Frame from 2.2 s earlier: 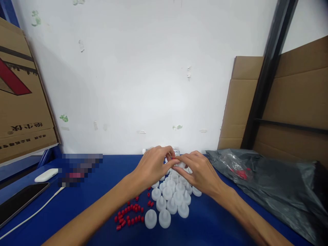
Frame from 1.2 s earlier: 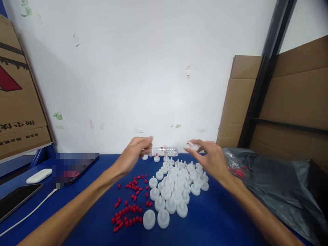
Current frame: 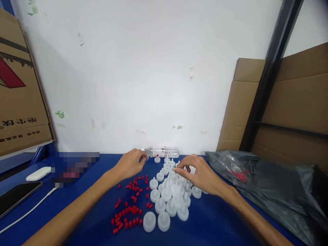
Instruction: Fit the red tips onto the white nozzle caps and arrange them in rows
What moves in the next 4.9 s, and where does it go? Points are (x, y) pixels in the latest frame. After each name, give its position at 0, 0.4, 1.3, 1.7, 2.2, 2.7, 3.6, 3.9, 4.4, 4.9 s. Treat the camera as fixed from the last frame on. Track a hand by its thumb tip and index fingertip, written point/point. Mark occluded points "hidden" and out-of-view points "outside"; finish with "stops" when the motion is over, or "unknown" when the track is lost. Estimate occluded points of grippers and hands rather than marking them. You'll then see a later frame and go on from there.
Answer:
white nozzle cap: (145, 158) (147, 158) (187, 154) (181, 170) (182, 175) hidden hidden hidden hidden hidden
white nozzle cap: (157, 160) (157, 160) (157, 160) (157, 160) (157, 160) (157, 160) (157, 160) (158, 160) (180, 156) (180, 166)
left hand: (145, 158)/(148, 161) (149, 155)/(147, 150) (153, 155)/(147, 169) (151, 165)/(152, 168) (150, 166)/(150, 170) (152, 169)/(150, 173) (151, 160)/(154, 160) (160, 158)/(159, 153) (177, 152)/(173, 157) (164, 164)/(175, 163)
right hand: (174, 170)/(178, 176) (177, 164)/(183, 174) (184, 159)/(180, 154) (173, 173)/(175, 173) (175, 175)/(176, 175) (176, 174)/(176, 177) (179, 162)/(182, 173) (179, 163)/(182, 174) (178, 164)/(176, 150) (177, 172)/(177, 167)

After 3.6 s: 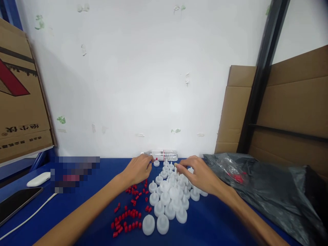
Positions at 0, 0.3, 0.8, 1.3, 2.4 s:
white nozzle cap: (156, 163) (158, 163) (177, 159) (178, 169) (166, 202)
left hand: (151, 163)/(153, 163) (160, 161)/(158, 156) (175, 155)/(171, 159) (163, 167)/(173, 166) (145, 177)/(144, 179)
right hand: (177, 165)/(180, 176) (176, 165)/(180, 177) (176, 166)/(174, 153) (175, 174)/(175, 170) (160, 206)/(166, 204)

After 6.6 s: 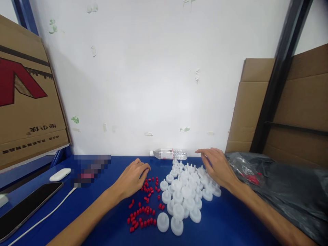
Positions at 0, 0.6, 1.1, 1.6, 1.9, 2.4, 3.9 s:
left hand: (148, 169)/(151, 172) (133, 162)/(137, 160) (136, 168)/(132, 162) stops
right hand: (203, 156)/(196, 153) (211, 150)/(205, 151) (209, 156)/(204, 159) (209, 164)/(205, 163) stops

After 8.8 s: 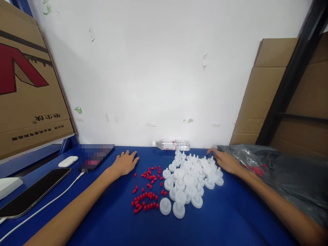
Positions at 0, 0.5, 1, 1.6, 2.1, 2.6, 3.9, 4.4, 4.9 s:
white nozzle cap: hidden (211, 161) (211, 157) (204, 147) (183, 167) (182, 180) (177, 182) (148, 150) (146, 160)
small red tip: (135, 175) hidden hidden hidden hidden hidden hidden (143, 149) hidden
left hand: (138, 157)/(136, 152) (136, 178)/(137, 173) (140, 174)/(138, 173) (151, 159)/(153, 159) (164, 176)/(173, 173) (168, 184)/(176, 184) (175, 190)/(174, 194) (144, 150)/(145, 152) (144, 156)/(143, 159)
right hand: (215, 156)/(208, 153) (218, 158)/(211, 157) (212, 156)/(212, 156) (205, 149)/(202, 145) (189, 170)/(183, 163) (181, 190)/(181, 173) (177, 200)/(177, 180) (205, 146)/(205, 154) (191, 150)/(189, 155)

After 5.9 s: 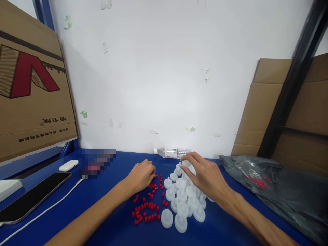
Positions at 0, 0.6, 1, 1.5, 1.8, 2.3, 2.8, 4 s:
white nozzle cap: (186, 164) (174, 176) (175, 176) (175, 178) (174, 181) (172, 180) (135, 169) hidden
left hand: (153, 173)/(153, 177) (169, 172)/(172, 174) (172, 173)/(173, 173) (171, 178)/(167, 192) (171, 182)/(165, 196) (167, 175)/(162, 186) (133, 165)/(130, 170) (143, 172)/(138, 178)
right hand: (183, 165)/(182, 160) (181, 184)/(172, 174) (182, 183)/(175, 174) (183, 187)/(178, 189) (187, 189)/(177, 195) (179, 187)/(176, 181) (192, 170)/(185, 167) (202, 159)/(203, 164)

